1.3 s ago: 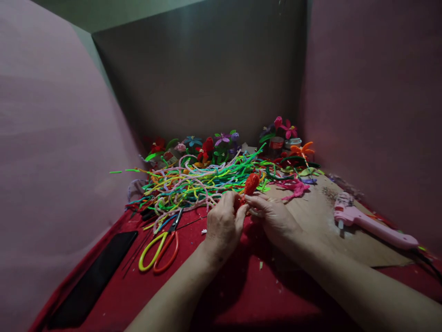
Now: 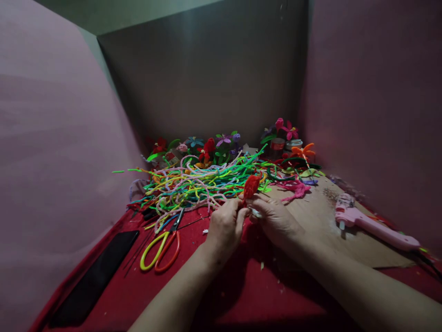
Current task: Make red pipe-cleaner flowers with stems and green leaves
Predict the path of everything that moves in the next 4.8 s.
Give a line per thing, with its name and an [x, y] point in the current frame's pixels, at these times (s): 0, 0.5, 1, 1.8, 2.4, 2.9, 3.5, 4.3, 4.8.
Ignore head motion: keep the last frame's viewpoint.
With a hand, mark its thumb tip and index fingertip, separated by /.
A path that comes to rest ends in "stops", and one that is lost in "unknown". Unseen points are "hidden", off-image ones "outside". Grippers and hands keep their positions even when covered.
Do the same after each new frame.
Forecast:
red pipe-cleaner flower with wire stem: [249, 190] [249, 189] [258, 183] [261, 182] [263, 180] [261, 182] [259, 182] [259, 183] [254, 189]
left hand: [248, 208]/[248, 211] [246, 203]/[248, 208] [250, 208]/[246, 221] [243, 215]/[250, 217] [247, 208]/[249, 216] [251, 213]/[255, 222] [254, 218]/[260, 227] [258, 209]/[254, 203] [249, 202]/[245, 211]
right hand: [247, 201]/[243, 200] [246, 203]/[239, 202] [254, 192]/[248, 194] [256, 189]/[254, 193] [259, 188]/[254, 189] [256, 191]/[255, 195] [256, 193]/[252, 196] [254, 192]/[252, 198] [249, 199]/[251, 208]

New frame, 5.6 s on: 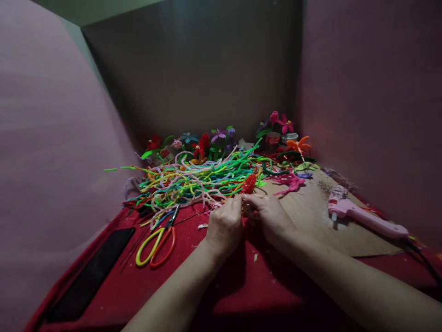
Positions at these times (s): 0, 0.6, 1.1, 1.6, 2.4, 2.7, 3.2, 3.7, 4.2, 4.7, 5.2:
left hand: [238, 206]/[242, 200] [235, 198]/[239, 204] [238, 200]/[242, 202] [243, 199]/[244, 204] [238, 200]/[242, 203] [238, 203]/[243, 209] [246, 205]/[246, 210] [242, 199]/[246, 202] [242, 199]/[248, 204] [239, 197]/[240, 210] [234, 200]/[234, 197]
right hand: [243, 193]/[246, 205] [239, 198]/[233, 195] [239, 202]/[233, 199] [243, 195]/[239, 201] [239, 200]/[235, 202] [240, 202]/[240, 210] [243, 194]/[240, 196] [242, 197]/[235, 196] [243, 197]/[235, 195] [243, 193]/[236, 194] [240, 199]/[233, 200]

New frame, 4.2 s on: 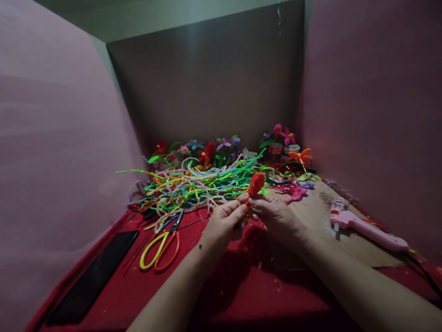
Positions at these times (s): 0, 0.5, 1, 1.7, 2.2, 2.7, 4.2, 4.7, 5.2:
red pipe-cleaner flower with wire stem: [254, 188] [255, 188] [254, 193] [248, 201] [257, 188] [250, 194] [246, 199] stops
left hand: [250, 205]/[254, 211] [245, 204]/[246, 217] [242, 205]/[242, 203] [239, 207]/[243, 208] [239, 201]/[240, 208] [245, 204]/[250, 197] [237, 199]/[237, 207] [243, 205]/[247, 203] [242, 203]/[243, 208]
right hand: [250, 203]/[242, 201] [250, 199]/[243, 201] [248, 205]/[240, 206] [245, 211]/[236, 212] [251, 200]/[245, 203] [246, 209]/[247, 220] [244, 212]/[248, 223] [246, 217]/[252, 225] [244, 217]/[253, 227]

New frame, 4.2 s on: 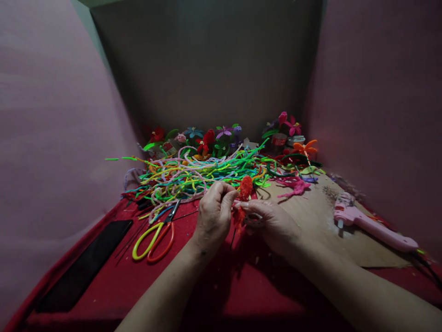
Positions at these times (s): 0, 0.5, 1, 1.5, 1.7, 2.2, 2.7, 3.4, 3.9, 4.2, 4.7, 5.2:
red pipe-cleaner flower with wire stem: [244, 192] [244, 191] [244, 191] [244, 191] [243, 191] [253, 185] [246, 202] [232, 213] [225, 222] [225, 220] [237, 213] [233, 215]
left hand: [234, 192]/[235, 200] [242, 198]/[246, 196] [240, 196]/[241, 201] [240, 196]/[243, 193] [242, 198]/[244, 198] [233, 189]/[232, 195] [230, 191]/[231, 188] [226, 207]/[230, 209] [216, 220]/[218, 228] [213, 216]/[216, 225] [227, 218]/[227, 187] [237, 228]/[248, 206]
right hand: [242, 206]/[246, 217] [244, 211]/[250, 220] [242, 211]/[252, 221] [243, 209]/[249, 221] [243, 213]/[251, 222] [246, 200]/[240, 206] [246, 210]/[234, 208] [240, 213]/[233, 211] [237, 219]/[233, 216] [238, 219]/[235, 217] [243, 218]/[233, 215] [241, 221]/[234, 227]

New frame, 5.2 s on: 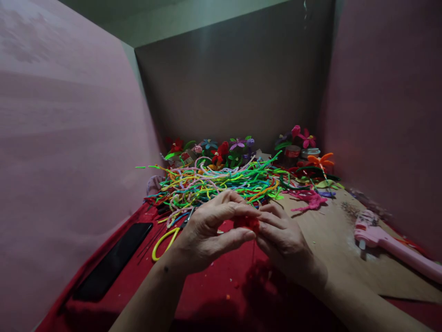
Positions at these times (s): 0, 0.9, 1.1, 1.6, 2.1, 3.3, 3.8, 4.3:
red pipe-cleaner flower with wire stem: [249, 224] [267, 198] [277, 186] [275, 192] [275, 189] [275, 189] [270, 190] [269, 188]
left hand: [253, 236]/[264, 217] [259, 180]/[257, 178] [262, 192]/[257, 191] [261, 210]/[266, 211] [264, 201]/[266, 202] [266, 207]/[268, 220] [261, 207]/[269, 208] [263, 205]/[262, 215]
right hand: [255, 231]/[248, 236] [263, 213]/[254, 217] [270, 197]/[261, 199] [266, 200]/[262, 206] [265, 203]/[257, 199] [266, 204]/[261, 203] [264, 204]/[258, 205] [265, 204]/[258, 198]

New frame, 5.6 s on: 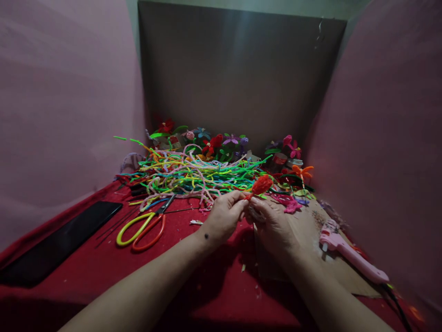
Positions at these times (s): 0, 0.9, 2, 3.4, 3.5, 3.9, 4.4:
left hand: [249, 201]/[251, 208] [253, 202]/[256, 209] [255, 202]/[253, 211] [251, 204]/[252, 213] [251, 206]/[252, 214] [252, 208]/[254, 219] [251, 201]/[248, 214]
right hand: [252, 200]/[249, 204] [253, 201]/[249, 206] [254, 200]/[248, 204] [257, 199]/[246, 192] [257, 201]/[245, 195] [254, 204]/[248, 197] [250, 202]/[249, 198]

